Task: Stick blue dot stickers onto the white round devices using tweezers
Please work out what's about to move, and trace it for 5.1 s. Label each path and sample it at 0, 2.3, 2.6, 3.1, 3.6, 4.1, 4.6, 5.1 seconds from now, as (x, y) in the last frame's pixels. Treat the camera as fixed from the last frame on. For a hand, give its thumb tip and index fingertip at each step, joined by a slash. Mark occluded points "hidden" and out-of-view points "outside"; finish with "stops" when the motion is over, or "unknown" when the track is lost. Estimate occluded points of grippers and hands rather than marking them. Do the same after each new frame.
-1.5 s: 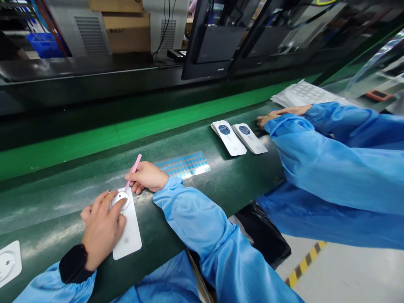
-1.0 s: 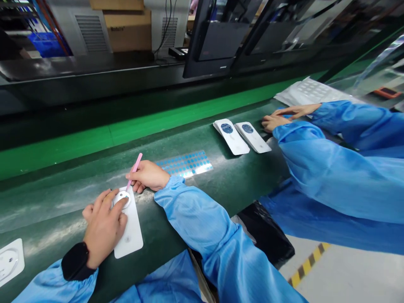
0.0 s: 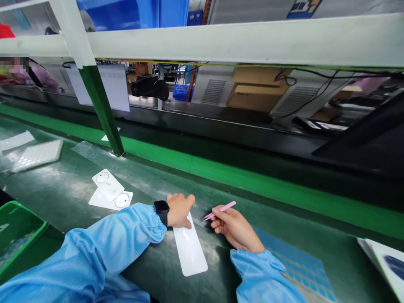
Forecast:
pink tweezers: (220, 210) (238, 211) (239, 215) (242, 209) (241, 208) (244, 209) (219, 215) (219, 216)
white phone back cover: (189, 244) (186, 152) (186, 152) (186, 152) (186, 152) (186, 152) (186, 152) hidden
white phone back cover: hidden (169, 232) (185, 249) (185, 250) (186, 252) (188, 247) stops
blue dot sticker: hidden hidden hidden hidden hidden (223, 217) (196, 225) (198, 227)
left hand: (194, 225)/(190, 207) (175, 210)/(173, 201) (191, 228)/(193, 223) (190, 230)/(196, 227) (190, 228)/(196, 227) (187, 238)/(198, 222) (185, 236)/(193, 223) (186, 235)/(192, 223)
right hand: (203, 210)/(212, 215) (223, 209)/(230, 213) (225, 212)/(231, 217) (224, 204)/(232, 208) (222, 202)/(229, 209) (228, 204)/(235, 212) (201, 208)/(208, 218) (203, 211)/(209, 219)

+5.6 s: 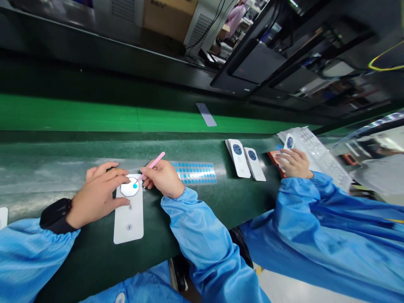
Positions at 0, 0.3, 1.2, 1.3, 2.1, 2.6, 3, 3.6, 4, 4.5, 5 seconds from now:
white phone back cover: (129, 209) (128, 209) (129, 208) (129, 208) (129, 208) (129, 208) (129, 208) (129, 208) (130, 208) (137, 209) (155, 212)

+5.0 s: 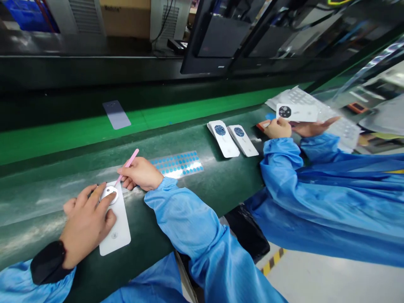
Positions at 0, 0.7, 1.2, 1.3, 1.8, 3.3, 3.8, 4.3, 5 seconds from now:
pink tweezers: (127, 167) (126, 167) (127, 166) (127, 167) (126, 166) (123, 166) (138, 146) (154, 139) (145, 162)
white phone back cover: (114, 217) (116, 221) (114, 220) (114, 221) (115, 220) outside stops
white phone back cover: (117, 114) (117, 114) (117, 114) (117, 114) (117, 114) hidden hidden hidden (107, 221)
right hand: (114, 171)/(120, 176) (114, 171)/(118, 177) (110, 171)/(119, 176) (112, 170)/(120, 176) (111, 170)/(119, 177) (111, 168)/(119, 174) (124, 144)/(131, 150) (139, 139)/(146, 143) (136, 172)/(139, 171)

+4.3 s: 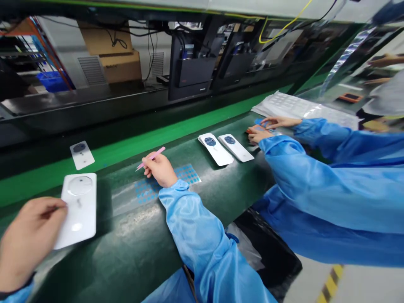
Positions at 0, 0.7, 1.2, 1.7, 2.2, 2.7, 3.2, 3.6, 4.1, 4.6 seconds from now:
pink tweezers: (150, 159) (145, 181) (145, 182) (134, 189) (133, 188) stops
right hand: (137, 161)/(144, 164) (138, 191)/(141, 190) (135, 191)/(141, 191) (117, 195)/(131, 197) (123, 197)/(128, 200) stops

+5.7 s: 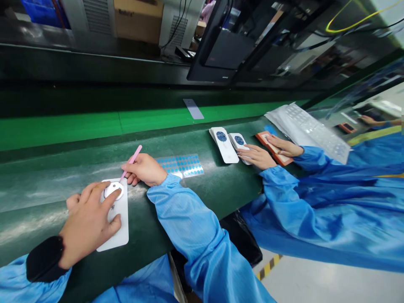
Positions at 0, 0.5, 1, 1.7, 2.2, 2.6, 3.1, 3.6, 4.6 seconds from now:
white phone back cover: (114, 214) (116, 214) (118, 215) (118, 216) (117, 215) (118, 215) (117, 216) (122, 215) (84, 91)
blue dot sticker: hidden hidden hidden (118, 190) (118, 190) (118, 190) (118, 190) (106, 187) hidden
left hand: (114, 208)/(119, 192) (114, 208)/(119, 192) (113, 208)/(118, 192) (111, 206)/(116, 194) (112, 206)/(116, 193) (112, 205)/(117, 191) (112, 205)/(114, 193) (107, 194)/(106, 180) (81, 66)/(66, 73)

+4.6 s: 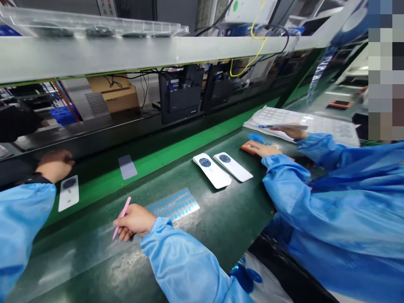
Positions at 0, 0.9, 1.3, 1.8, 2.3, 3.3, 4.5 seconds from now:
pink tweezers: (121, 218) (123, 221) (126, 212) (142, 203) (145, 205) (132, 220) (132, 219)
white phone back cover: (128, 167) (114, 170) (78, 209) (86, 287) (110, 276) (120, 287) (118, 286)
left hand: (82, 153)/(73, 159) (126, 172)/(120, 166) (76, 191)/(76, 191) (98, 268)/(92, 275) (113, 273)/(112, 261) (123, 287)/(124, 261) (121, 287)/(123, 260)
right hand: (111, 227)/(117, 229) (114, 229)/(118, 232) (116, 216)/(120, 220) (135, 211)/(138, 213) (137, 213)/(140, 214) (122, 231)/(126, 233) (122, 231)/(125, 233)

